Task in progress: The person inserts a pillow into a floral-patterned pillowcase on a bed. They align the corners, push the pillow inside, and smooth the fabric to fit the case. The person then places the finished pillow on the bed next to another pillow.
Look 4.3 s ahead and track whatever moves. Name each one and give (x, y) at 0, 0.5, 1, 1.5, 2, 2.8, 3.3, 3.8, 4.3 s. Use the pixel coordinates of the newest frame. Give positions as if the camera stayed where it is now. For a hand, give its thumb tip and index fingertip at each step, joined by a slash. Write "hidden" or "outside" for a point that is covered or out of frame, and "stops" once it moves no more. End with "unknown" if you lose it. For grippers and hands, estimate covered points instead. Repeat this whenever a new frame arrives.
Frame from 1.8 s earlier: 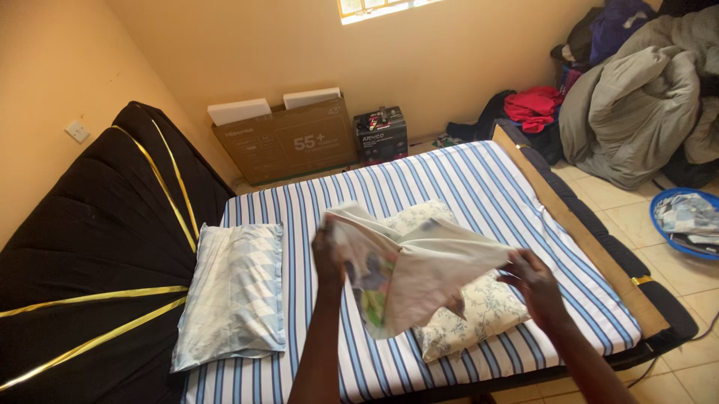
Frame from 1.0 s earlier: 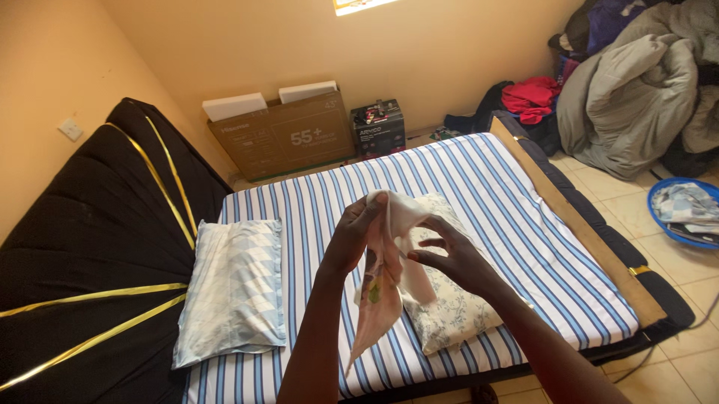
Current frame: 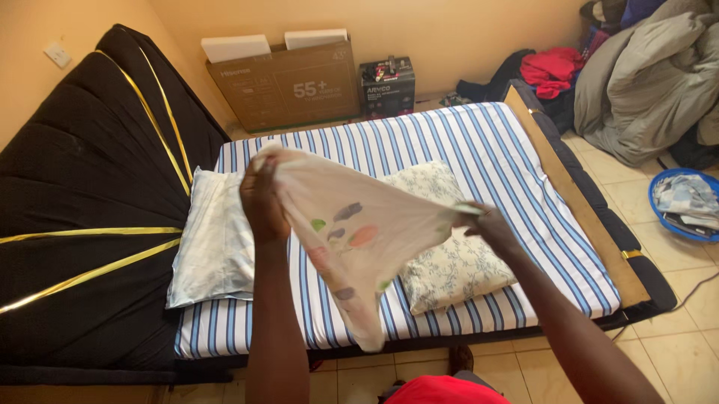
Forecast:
white pillowcase with colorful flowers: (354, 236) (446, 219) (432, 214) (385, 236) (408, 259) (424, 290) (420, 300) (422, 308) (431, 285)
left hand: (268, 162)/(275, 158) (383, 254)/(391, 260) (437, 246)/(435, 224) (330, 168)/(332, 162) (394, 255)/(395, 237) (423, 236)/(426, 229) (418, 238)/(419, 239) (436, 245)/(435, 244) (429, 224)/(420, 220)
right hand: (471, 215)/(458, 207) (512, 152)/(501, 143) (462, 169)/(431, 160) (417, 281)/(417, 270) (427, 208)/(414, 220) (436, 222)/(429, 246) (429, 230)/(421, 245) (441, 214)/(434, 216) (419, 237)/(423, 234)

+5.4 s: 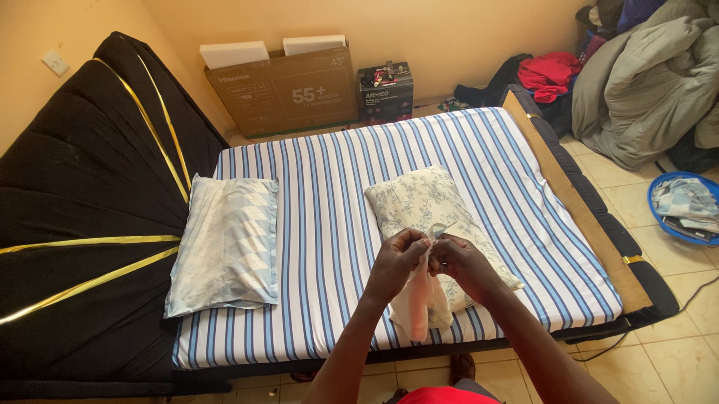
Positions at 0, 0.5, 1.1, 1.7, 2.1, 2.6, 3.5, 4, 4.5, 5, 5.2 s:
white pillowcase with colorful flowers: (420, 301) (430, 292) (419, 303) (426, 289) (411, 314) (419, 299) (435, 281) (435, 283) (438, 246) (465, 231) (471, 224)
left hand: (425, 241)/(429, 245) (415, 233)/(425, 234) (419, 235)/(423, 237) (408, 227)/(416, 231) (421, 244)/(426, 246) (434, 250)/(427, 249) (423, 238)/(428, 254) (421, 273)/(419, 275) (368, 268)/(361, 272) (335, 218)/(341, 212) (356, 226)/(356, 220)
right hand: (437, 241)/(431, 254) (455, 234)/(452, 244) (432, 245)/(422, 257) (437, 241)/(436, 257) (429, 243)/(415, 243) (447, 232)/(435, 227) (457, 227)/(446, 220) (466, 222)/(457, 217) (540, 175)/(537, 167) (592, 159)/(580, 147) (599, 153)/(584, 147)

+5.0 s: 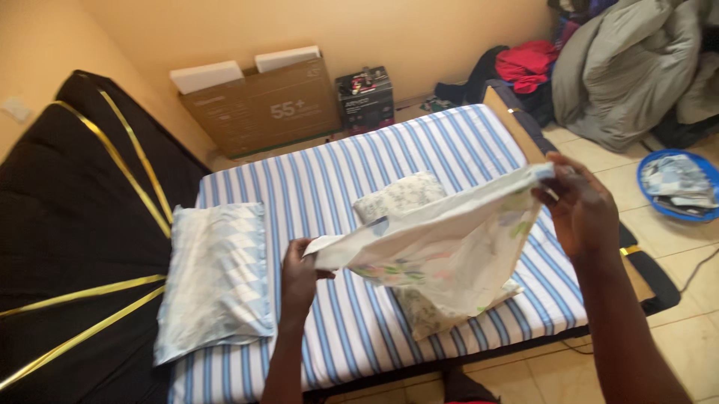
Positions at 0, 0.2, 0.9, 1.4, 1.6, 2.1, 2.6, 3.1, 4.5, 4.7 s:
white pillowcase with colorful flowers: (449, 247) (455, 238) (403, 191) (317, 69) (311, 133) (306, 217) (325, 234) stops
cream pillow with gray-blue vine print: (433, 281) (433, 281) (433, 281) (433, 281) (433, 281) (433, 281) (433, 281) (441, 215) (448, 236) (457, 239)
left hand: (313, 250)/(319, 243) (336, 256)/(335, 250) (303, 179)/(302, 182) (229, 99)/(219, 99) (263, 189)/(258, 179) (329, 297)/(327, 291) (399, 284)/(394, 289) (461, 290)/(467, 287) (384, 239)/(383, 248) (396, 256)/(388, 261)
right hand: (566, 167)/(553, 155) (572, 159)/(557, 153) (432, 96)/(425, 99) (402, 9)/(394, 17) (387, 89)/(381, 93) (391, 197)/(387, 200) (460, 212)/(466, 207) (492, 205)/(503, 207) (460, 254)/(445, 258) (435, 280)/(430, 281)

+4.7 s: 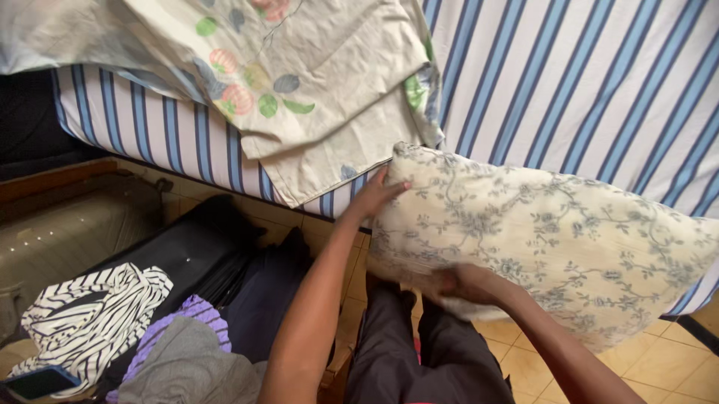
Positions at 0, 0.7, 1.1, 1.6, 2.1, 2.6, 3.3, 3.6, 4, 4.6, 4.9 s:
white pillowcase with colorful flowers: (303, 79) (305, 67) (315, 62) (321, 65) (324, 60) (332, 59) (357, 84) (352, 83) (355, 84) (349, 92) (338, 94)
cream pillow with gray-blue vine print: (528, 241) (524, 224) (527, 220) (524, 220) (517, 210) (513, 208) (500, 200) (499, 202) (486, 194) (463, 184) (457, 184)
left hand: (410, 181)/(393, 161) (409, 142)/(405, 127) (399, 126)/(401, 119) (403, 123)/(401, 125) (386, 102)/(386, 103) (417, 128)/(411, 124) (347, 160)/(342, 161) (362, 160)/(345, 146) (349, 156)/(343, 150) (337, 192)/(332, 181) (355, 189)/(340, 174)
right hand: (440, 285)/(432, 262) (421, 172)/(433, 165) (431, 125)/(444, 123) (435, 128)/(440, 120) (402, 118)/(404, 128) (426, 109)/(440, 86) (370, 224)/(362, 190) (362, 220)/(370, 192) (368, 197)/(388, 200) (349, 149)/(369, 157) (349, 185)/(353, 168)

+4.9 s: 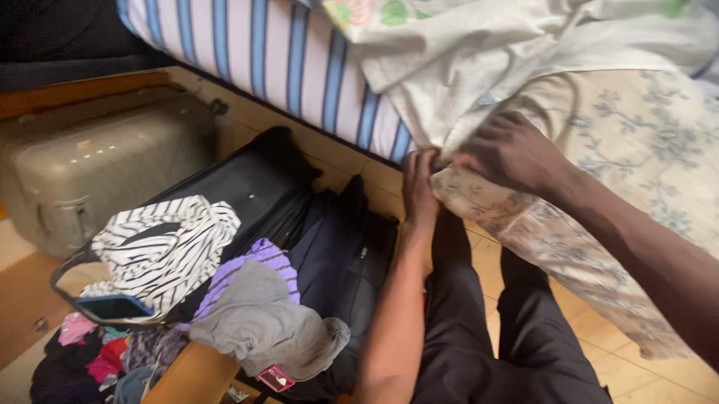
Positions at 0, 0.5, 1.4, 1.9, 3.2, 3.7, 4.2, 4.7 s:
white pillowcase with colorful flowers: (472, 47) (480, 42) (471, 65) (472, 40) outside outside outside outside
cream pillow with gray-blue vine print: (607, 191) (618, 192) (644, 191) (684, 213) outside outside outside outside
left hand: (449, 173)/(434, 152) (427, 160)/(424, 158) (444, 212)/(443, 206) (473, 211)/(459, 213) outside (706, 104)/(687, 82) (706, 123)/(674, 112) (707, 132)/(659, 123)
right hand: (458, 170)/(464, 149) (453, 172)/(456, 153) (455, 133)/(456, 121) (496, 188)/(497, 166) (565, 150)/(558, 149) (549, 141)/(542, 135) (544, 149)/(537, 136) (538, 141)/(538, 121)

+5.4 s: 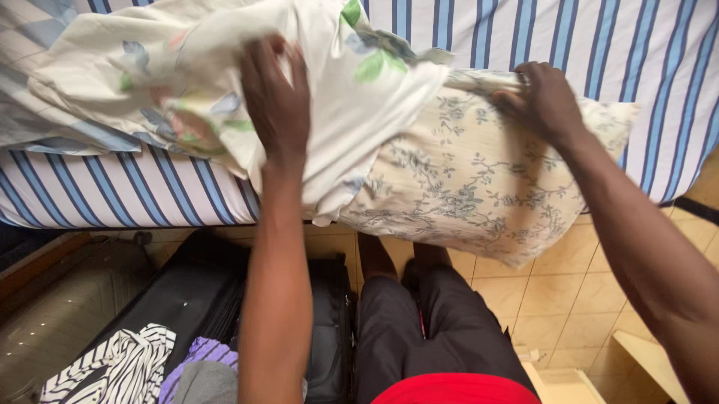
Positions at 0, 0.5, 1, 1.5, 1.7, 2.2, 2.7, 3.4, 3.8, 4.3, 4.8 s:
white pillowcase with colorful flowers: (230, 90) (286, 94) (287, 121) (264, 155) (288, 157) (289, 143) (324, 120) (294, 145) (306, 159) (302, 140) (340, 151)
cream pillow with gray-blue vine print: (477, 163) (482, 163) (479, 164) (453, 170) (470, 181) (486, 166) (518, 152) (515, 160) (526, 151) (529, 162) (524, 168)
left hand: (311, 68)/(298, 70) (320, 198)/(316, 194) (371, 202)/(372, 206) (370, 236)/(368, 244) (392, 260)/(373, 261) (377, 136)/(355, 107) (420, 148)/(420, 127) (419, 148)/(412, 97) (401, 139)/(396, 141) (470, 195)/(477, 182) (284, 151)/(282, 155)
right hand: (490, 102)/(516, 87) (362, 226)/(354, 211) (323, 185)/(321, 169) (342, 182)/(343, 147) (373, 157)/(366, 128) (380, 130)/(384, 125) (339, 119)/(343, 104) (355, 164)/(356, 146) (362, 191)/(360, 171) (369, 189)/(365, 167) (352, 183)/(345, 156)

